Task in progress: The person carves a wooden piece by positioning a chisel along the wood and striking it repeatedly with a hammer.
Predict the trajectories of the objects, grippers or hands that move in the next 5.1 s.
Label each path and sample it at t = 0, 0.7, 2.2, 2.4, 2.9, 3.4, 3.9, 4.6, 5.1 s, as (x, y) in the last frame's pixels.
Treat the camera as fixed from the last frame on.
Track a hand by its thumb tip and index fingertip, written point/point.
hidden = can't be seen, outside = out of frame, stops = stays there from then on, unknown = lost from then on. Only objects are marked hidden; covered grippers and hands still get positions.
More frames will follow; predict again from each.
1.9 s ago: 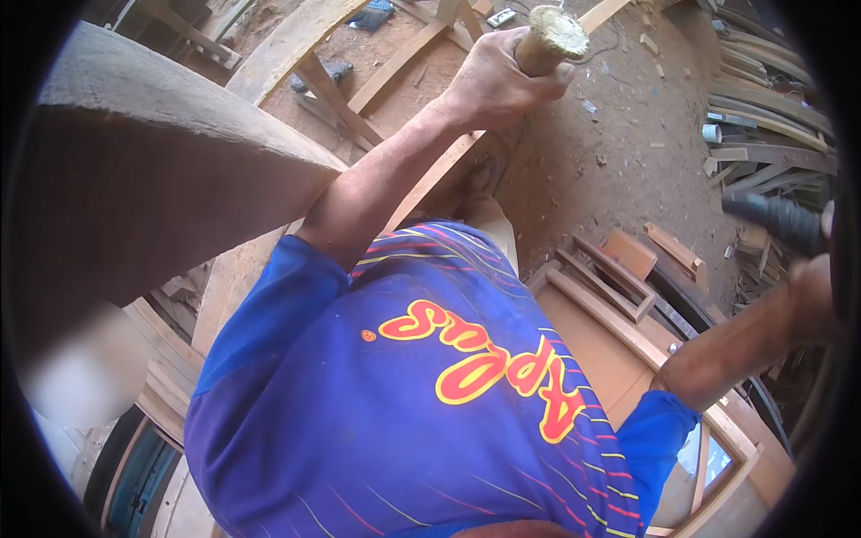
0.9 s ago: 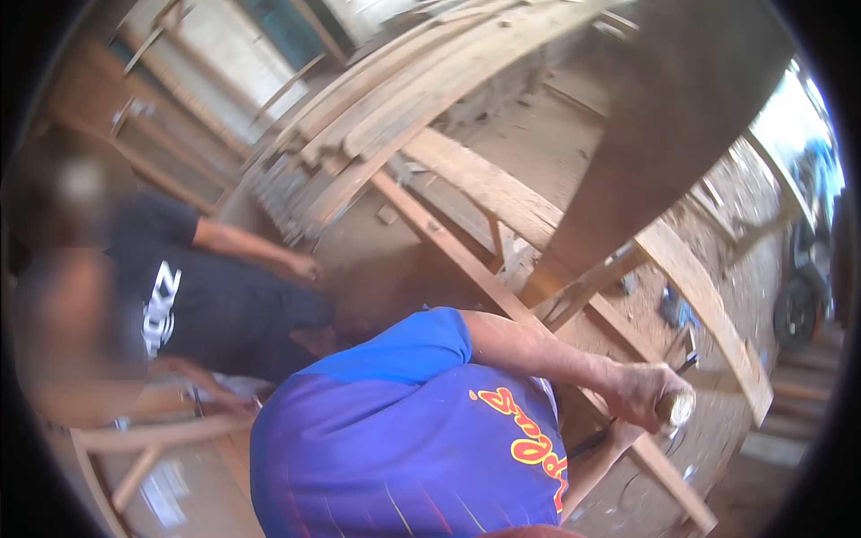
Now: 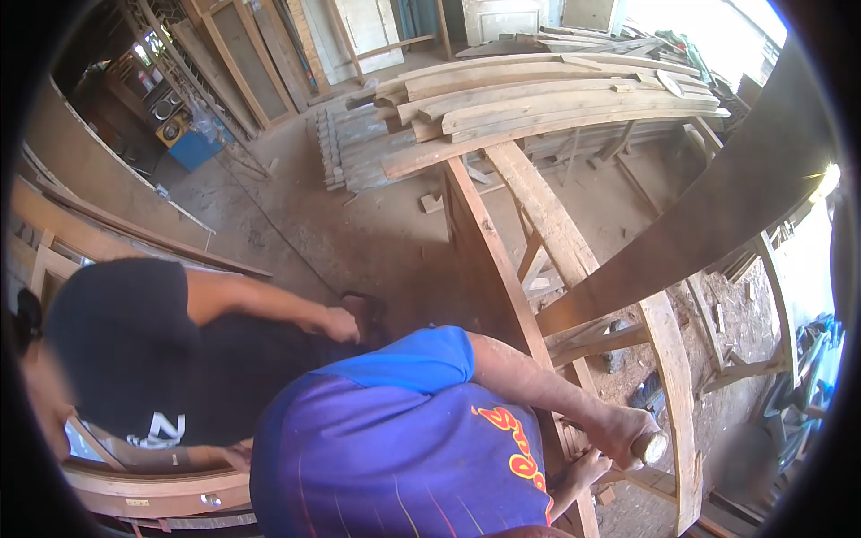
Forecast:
wooden-handled chisel: (647, 447) (647, 448) (643, 450) (644, 459) (636, 472) (686, 407) (670, 414) (689, 427) (657, 464)
black-handled claw hammer: hidden hidden (624, 454) (638, 448) (631, 455) (610, 458) (571, 491) (499, 491) (488, 491)
left hand: (628, 464)/(636, 458) (627, 467)/(636, 461) (630, 476)/(631, 469) (634, 483)/(632, 476) (626, 479)/(631, 476) (683, 434)/(679, 427) (661, 445)/(659, 434) (681, 455)/(684, 446) (643, 491)/(642, 481)
right hand: (603, 440)/(597, 448) (601, 442)/(595, 449) (609, 449)/(605, 456) (600, 446)/(606, 454) (608, 449)/(606, 458) (610, 451)/(602, 457) (571, 476)/(569, 476) (501, 479)/(497, 477) (494, 482)/(489, 481)

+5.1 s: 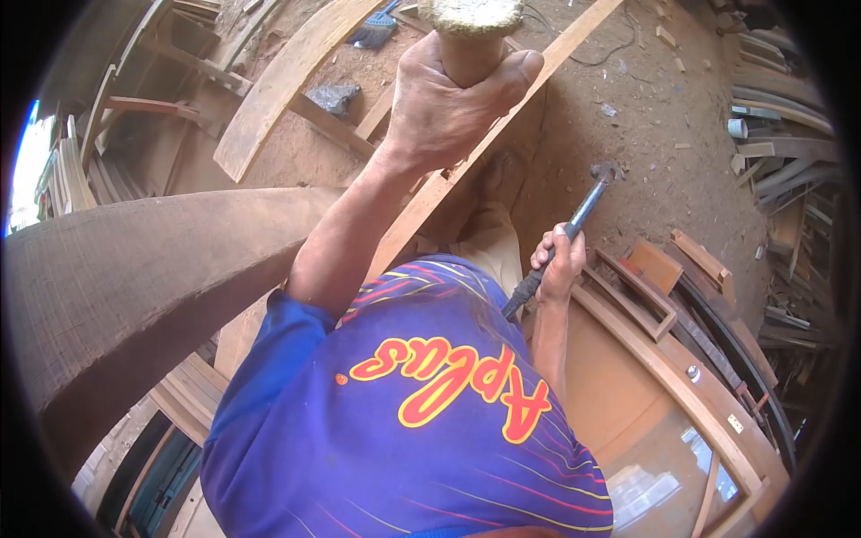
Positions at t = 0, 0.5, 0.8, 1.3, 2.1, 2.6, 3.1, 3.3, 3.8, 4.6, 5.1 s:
wooden-handled chisel: (471, 51) (480, 63) (531, 73) (556, 75) (540, 74) (535, 74) (535, 78) (538, 84) (539, 80) stops
black-handled claw hammer: (573, 229) (572, 232) (579, 225) (735, 320) (665, 200) (800, 369) (770, 406) (824, 326) (822, 326) (642, 189) (637, 177)
left hand: (538, 62)/(514, 65) (539, 70)/(517, 90) (577, 106)/(557, 69) (590, 115)/(575, 78) (579, 103)/(557, 74) (563, 110)/(544, 87) (560, 120)/(547, 93) (559, 124)/(548, 100) (557, 121)/(544, 103) (550, 118)/(538, 101) (548, 119)/(539, 103)
right hand: (561, 228)/(559, 231) (559, 233)/(558, 235) (564, 229)/(565, 229) (796, 313)/(795, 294) (637, 236)/(651, 228) unknown

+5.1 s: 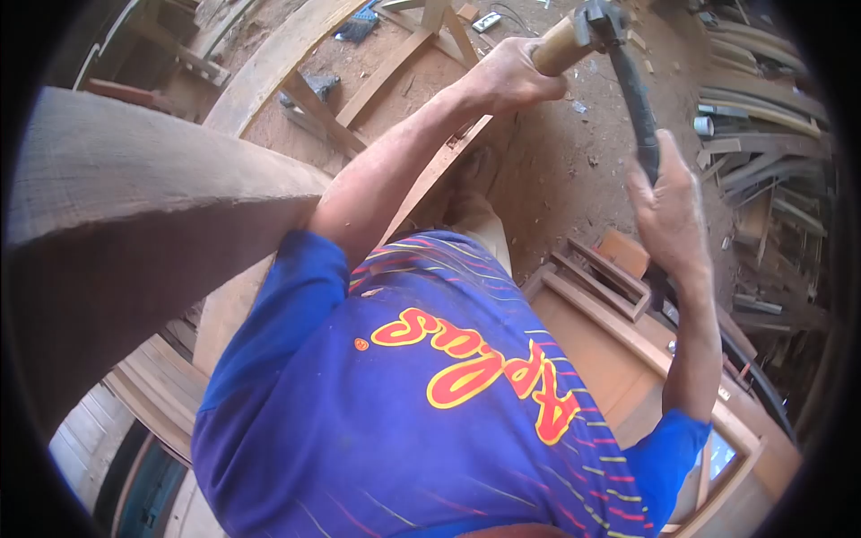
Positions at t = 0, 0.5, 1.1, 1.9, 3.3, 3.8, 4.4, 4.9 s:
wooden-handled chisel: (556, 51) (556, 49) (545, 60) (562, 74) (508, 78) (536, 28) (502, 11) (508, 22)
black-handled claw hammer: (643, 128) (639, 121) (637, 142) (604, 189) (582, 225) (575, 226) (574, 211) (572, 219)
left hand: (563, 86)/(553, 75) (565, 80)/(552, 74) (561, 85)/(548, 75) (579, 77)/(580, 71) (563, 98)/(549, 89) (556, 61)/(545, 40) (552, 22)/(537, 24) (556, 34)/(544, 31)
right hand: (665, 152)/(664, 157) (723, 152)/(728, 144) (628, 166)/(635, 161) (584, 192)/(584, 199) (571, 225)/(567, 231) (565, 227)/(562, 234) (564, 210)/(562, 216) (562, 217)/(559, 223)

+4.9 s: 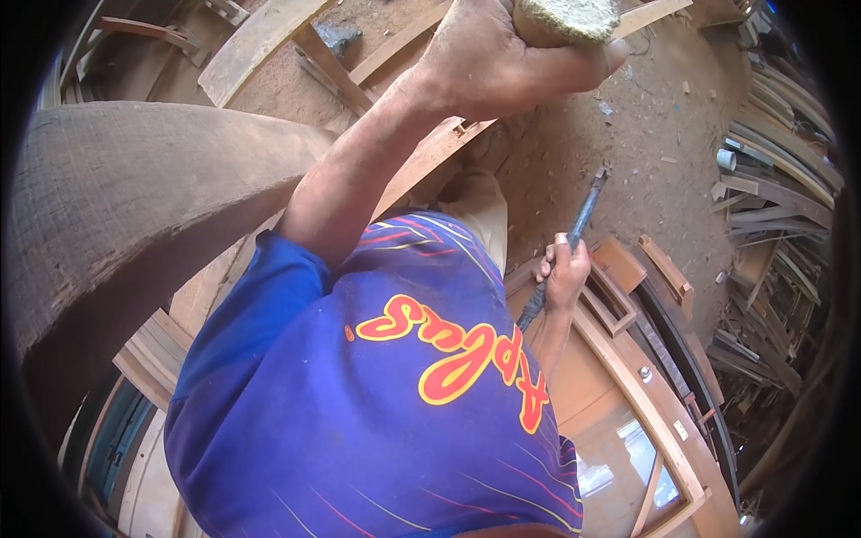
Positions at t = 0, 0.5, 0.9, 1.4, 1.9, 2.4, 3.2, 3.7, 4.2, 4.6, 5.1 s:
wooden-handled chisel: (556, 22) (561, 26) (554, 21) (551, 24) (555, 25) (555, 13) (572, 9) (604, 26) (619, 39) (615, 48) (613, 45)
black-handled claw hammer: (573, 239) (580, 236) (581, 239) (576, 238) (757, 273) (760, 301) (796, 163) (769, 282) (793, 294) (754, 173) (775, 181)
left hand: (614, 54)/(601, 45) (615, 53)/(602, 48) (605, 48)/(592, 41) (601, 52)/(596, 42) (602, 47)/(602, 37) (601, 37)/(600, 28) (610, 33)/(621, 15) (623, 61)/(615, 46) (627, 74)/(621, 58) (629, 78)/(617, 63) (625, 77)/(609, 64)
right hand: (563, 235)/(559, 240) (568, 233)/(563, 239) (570, 234)/(566, 238) (566, 233)/(561, 238) (723, 257)/(724, 226) (812, 206)/(804, 171) (761, 166)/(757, 160) (804, 187)/(800, 170) unknown

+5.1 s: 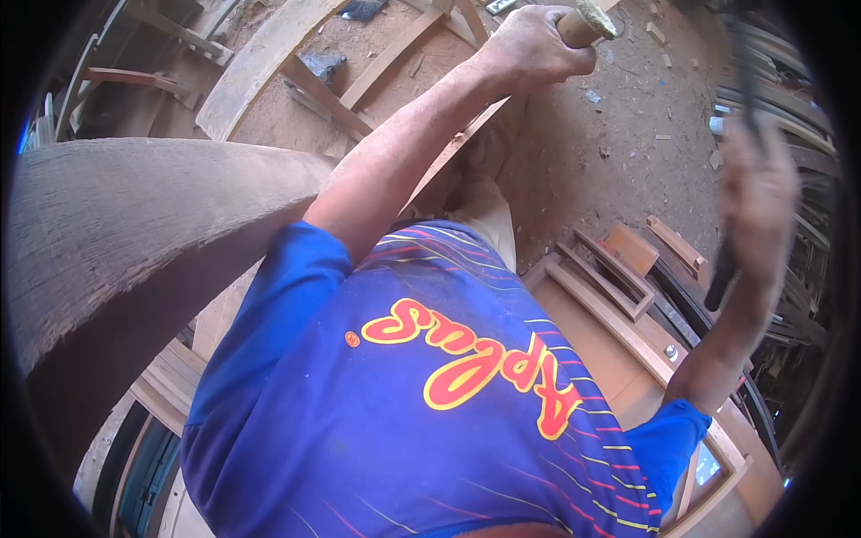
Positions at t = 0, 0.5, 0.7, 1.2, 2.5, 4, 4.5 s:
wooden-handled chisel: (577, 30) (575, 30) (575, 32) (569, 34) (514, 35) (495, 76) (510, 73)
black-handled claw hammer: (751, 121) (696, 119) (811, 219) (688, 154) (574, 225) (553, 246) (610, 209)
left hand: (593, 57)/(578, 49) (589, 60)/(574, 46) (588, 59)/(574, 46) (583, 63)/(572, 54) outside (549, 45)/(530, 60) (565, 82)/(560, 84)
right hand: (731, 131)/(724, 133) (699, 147)/(693, 143) unknown

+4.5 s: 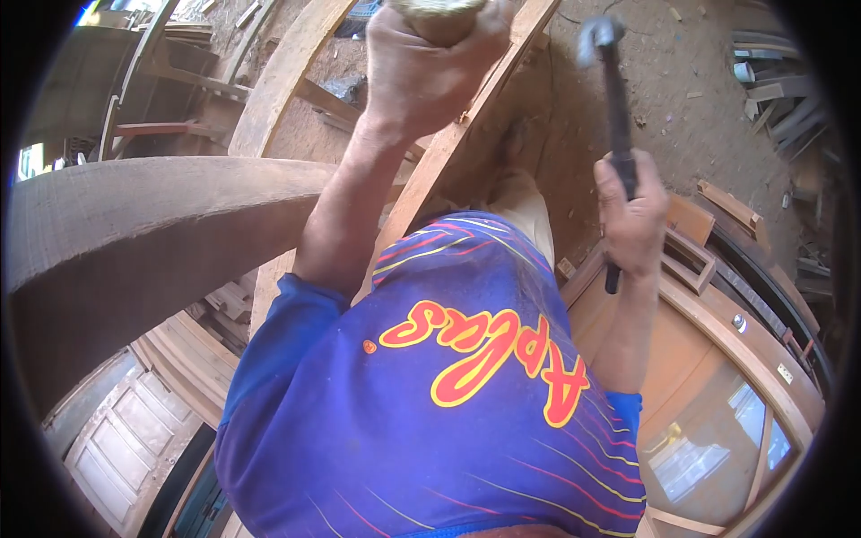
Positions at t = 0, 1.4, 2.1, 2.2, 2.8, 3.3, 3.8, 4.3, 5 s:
wooden-handled chisel: (441, 23) (462, 28) (458, 31) (465, 32) (467, 36) (458, 51) (454, 42) (464, 41) (452, 41)
black-handled claw hammer: (620, 145) hidden (683, 160) (586, 102) (564, 108) (557, 115) (668, 161) (573, 147) (525, 126)
left hand: (498, 13)/(492, 16) (506, 41)/(491, 48) (503, 46)/(493, 46) (502, 48)/(490, 45) (501, 41)/(490, 36) (514, 55)/(498, 51) (505, 41)/(489, 44) (507, 42)/(489, 46) (511, 48)/(490, 32)

